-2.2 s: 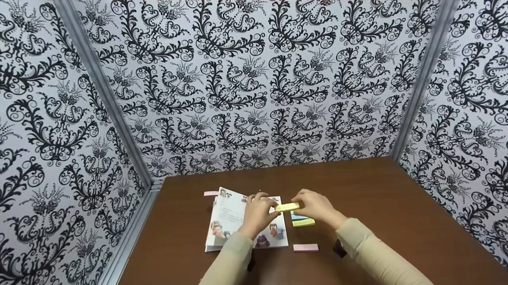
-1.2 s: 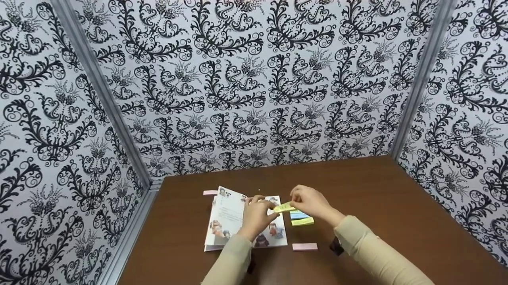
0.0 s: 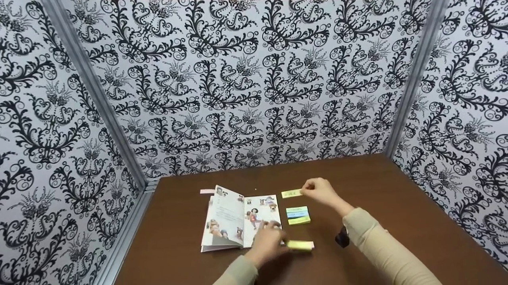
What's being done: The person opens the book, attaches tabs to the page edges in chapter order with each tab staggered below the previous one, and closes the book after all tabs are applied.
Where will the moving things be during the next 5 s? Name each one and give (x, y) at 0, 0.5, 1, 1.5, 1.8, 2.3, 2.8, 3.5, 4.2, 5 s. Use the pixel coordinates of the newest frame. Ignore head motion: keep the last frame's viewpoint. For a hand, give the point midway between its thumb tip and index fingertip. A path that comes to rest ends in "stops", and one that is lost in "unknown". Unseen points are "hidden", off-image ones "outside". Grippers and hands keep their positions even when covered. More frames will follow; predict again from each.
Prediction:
yellow sticky tab pad: (299, 245) (305, 256) stops
single yellow sticky tab: (291, 193) (298, 194) (294, 198) (287, 204) (284, 206) stops
left hand: (289, 247) (296, 261) (293, 264) (277, 224) (276, 216) (276, 216) (279, 216) (279, 217) (278, 217) (281, 214)
right hand: (303, 195) (309, 196) (304, 201) (298, 206) (296, 209) (293, 208) (292, 208) (289, 205) (279, 254) (278, 258)

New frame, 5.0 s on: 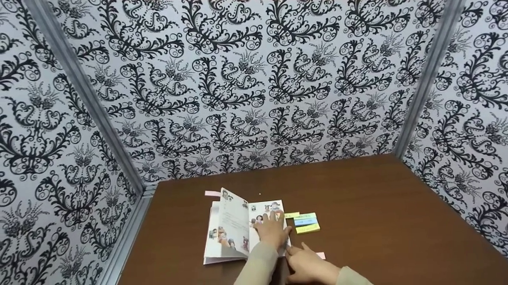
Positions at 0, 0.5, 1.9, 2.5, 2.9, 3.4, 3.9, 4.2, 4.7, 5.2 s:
left hand: (288, 222) (286, 224) (275, 256) (272, 239) (271, 253) (271, 241) (267, 254) (266, 249) stops
right hand: (286, 271) (288, 270) (302, 255) stops

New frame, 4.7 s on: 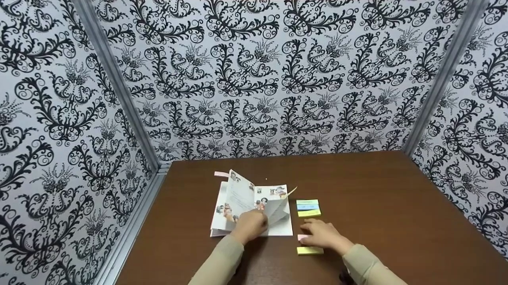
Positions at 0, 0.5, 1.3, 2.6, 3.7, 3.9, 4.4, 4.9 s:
single yellow sticky tab: (290, 192) (291, 194) (293, 198) (235, 173) (215, 192) stops
left hand: (264, 227) (265, 228) (269, 235) (250, 220) (240, 223) (242, 220) (262, 214) (258, 215)
right hand: (303, 237) (302, 236) (293, 232) (274, 236) (254, 244) stops

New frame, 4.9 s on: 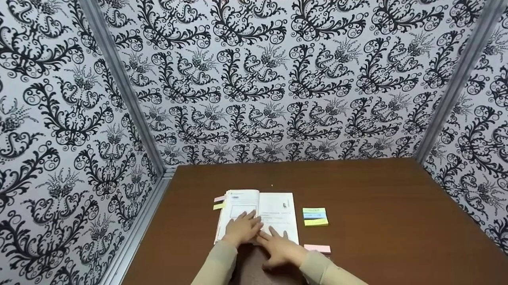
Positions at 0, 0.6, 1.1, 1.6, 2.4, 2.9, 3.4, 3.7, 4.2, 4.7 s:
right hand: (260, 254) (262, 253) (261, 253) (261, 251) (271, 241) (263, 231) (259, 220) (258, 215) (257, 207) (259, 201)

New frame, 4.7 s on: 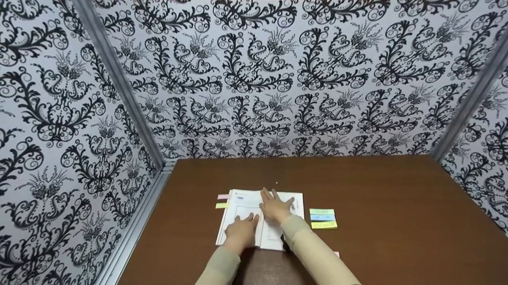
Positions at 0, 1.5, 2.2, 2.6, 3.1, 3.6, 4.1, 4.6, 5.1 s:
green sticky tab pad: (321, 211) (321, 211) (321, 211) (321, 211) (321, 211) (326, 208) (328, 207) stops
left hand: (257, 226) (256, 230) (253, 229) (254, 229) (261, 224) (262, 226) (262, 226) (261, 225) (268, 220)
right hand: (263, 201) (256, 248) (316, 214) (328, 218) (330, 218) (335, 213) (338, 212) stops

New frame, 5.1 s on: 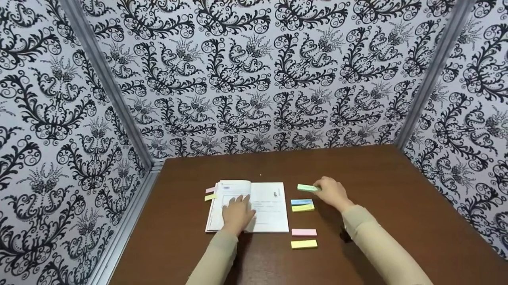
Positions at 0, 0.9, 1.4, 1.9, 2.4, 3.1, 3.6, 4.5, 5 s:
green sticky tab pad: (308, 188) (288, 195) (287, 198) (283, 197) (283, 199) (282, 199) (282, 197) (284, 205) (300, 243)
single green sticky tab: hidden hidden hidden hidden hidden hidden (281, 194) (291, 187) (301, 186)
left hand: (253, 206) (283, 199) (281, 202) (278, 201) (278, 202) (276, 203) (277, 200) (280, 212) (292, 245)
right hand: (315, 192) (296, 198) (293, 198) (292, 198) (291, 196) (287, 197) (287, 195) (300, 188) (311, 187)

